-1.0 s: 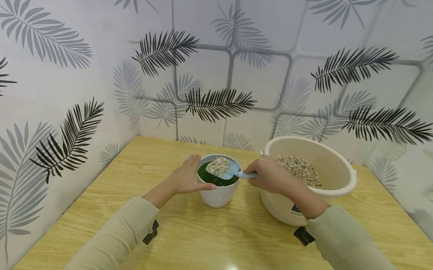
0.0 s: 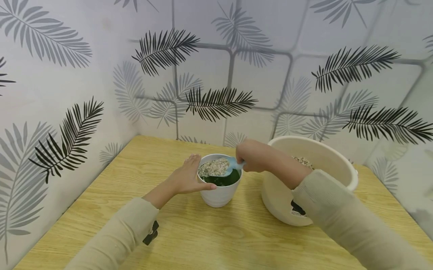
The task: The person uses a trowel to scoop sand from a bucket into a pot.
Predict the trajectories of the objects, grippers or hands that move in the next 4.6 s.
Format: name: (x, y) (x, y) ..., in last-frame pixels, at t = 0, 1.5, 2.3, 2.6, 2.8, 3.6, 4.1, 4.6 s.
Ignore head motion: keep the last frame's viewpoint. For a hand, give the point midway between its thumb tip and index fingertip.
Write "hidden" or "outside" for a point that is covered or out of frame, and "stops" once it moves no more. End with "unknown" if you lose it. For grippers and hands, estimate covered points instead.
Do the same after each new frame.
light blue plastic trowel: (230, 166) (233, 163) (237, 164) (241, 164) (244, 161) (271, 151) (290, 153) (304, 160)
right hand: (245, 161) (253, 162) (259, 165) (265, 165) (270, 163) (291, 161) (309, 164) (322, 170)

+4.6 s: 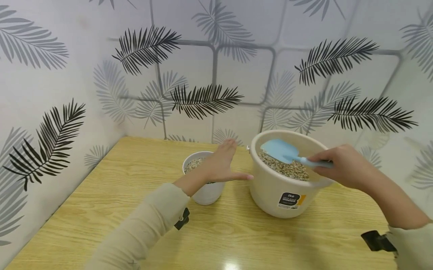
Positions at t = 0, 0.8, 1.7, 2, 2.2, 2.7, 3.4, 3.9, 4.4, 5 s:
light blue plastic trowel: (287, 154) (298, 162) (296, 175) (295, 176) (292, 176) (288, 175) (282, 172) (283, 164) (287, 156) (294, 154)
left hand: (242, 155) (258, 155) (257, 154) unknown
right hand: (304, 164) (310, 168) (309, 174) (302, 176) (297, 177) (294, 176) (286, 174) (289, 167) (296, 161) (303, 162)

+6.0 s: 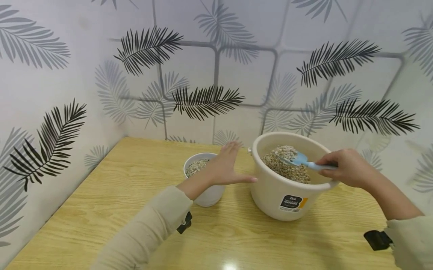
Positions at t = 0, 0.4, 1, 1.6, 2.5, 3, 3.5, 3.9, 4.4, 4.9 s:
light blue plastic trowel: (300, 159) (301, 158) (299, 157) (297, 157) (297, 156) (297, 154) (295, 153) (293, 152) (289, 150) (283, 149)
right hand: (310, 168) (310, 166) (309, 165) (307, 166) (307, 165) (309, 163) (309, 162) (306, 161) (301, 159) (295, 159)

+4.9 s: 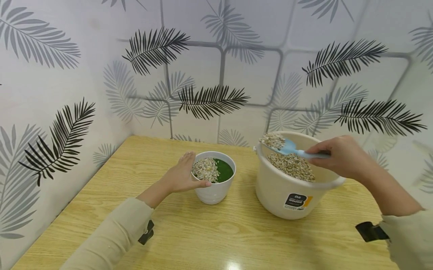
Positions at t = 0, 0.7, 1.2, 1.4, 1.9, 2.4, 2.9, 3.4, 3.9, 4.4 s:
light blue plastic trowel: (288, 148) (273, 148) (256, 153) (250, 156) (239, 163) (236, 165) (235, 163) (234, 163) (234, 161) (230, 156)
right hand: (301, 157) (288, 157) (272, 161) (266, 163) (255, 167) (251, 168) (255, 163) (254, 166) (254, 164) (254, 160)

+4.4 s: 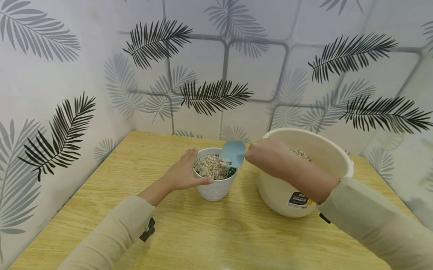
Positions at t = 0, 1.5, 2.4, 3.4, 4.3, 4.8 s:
light blue plastic trowel: (234, 154) (230, 153) (222, 157) (233, 165) (220, 169) (227, 157)
right hand: (258, 158) (250, 147) (241, 160) (255, 164) (242, 171) (249, 162)

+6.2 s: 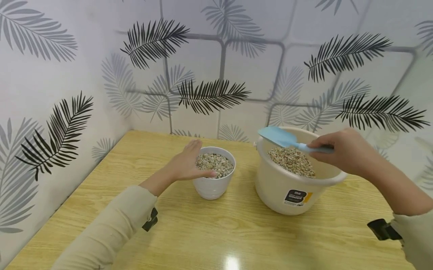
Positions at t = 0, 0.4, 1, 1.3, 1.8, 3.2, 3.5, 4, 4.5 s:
light blue plastic trowel: (284, 140) (296, 148) (305, 161) (312, 166) (307, 170) (295, 171) (294, 172) (290, 166) (292, 159)
right hand: (303, 151) (314, 160) (321, 171) (325, 173) (321, 169) (303, 172) (295, 172) (296, 169) (301, 164)

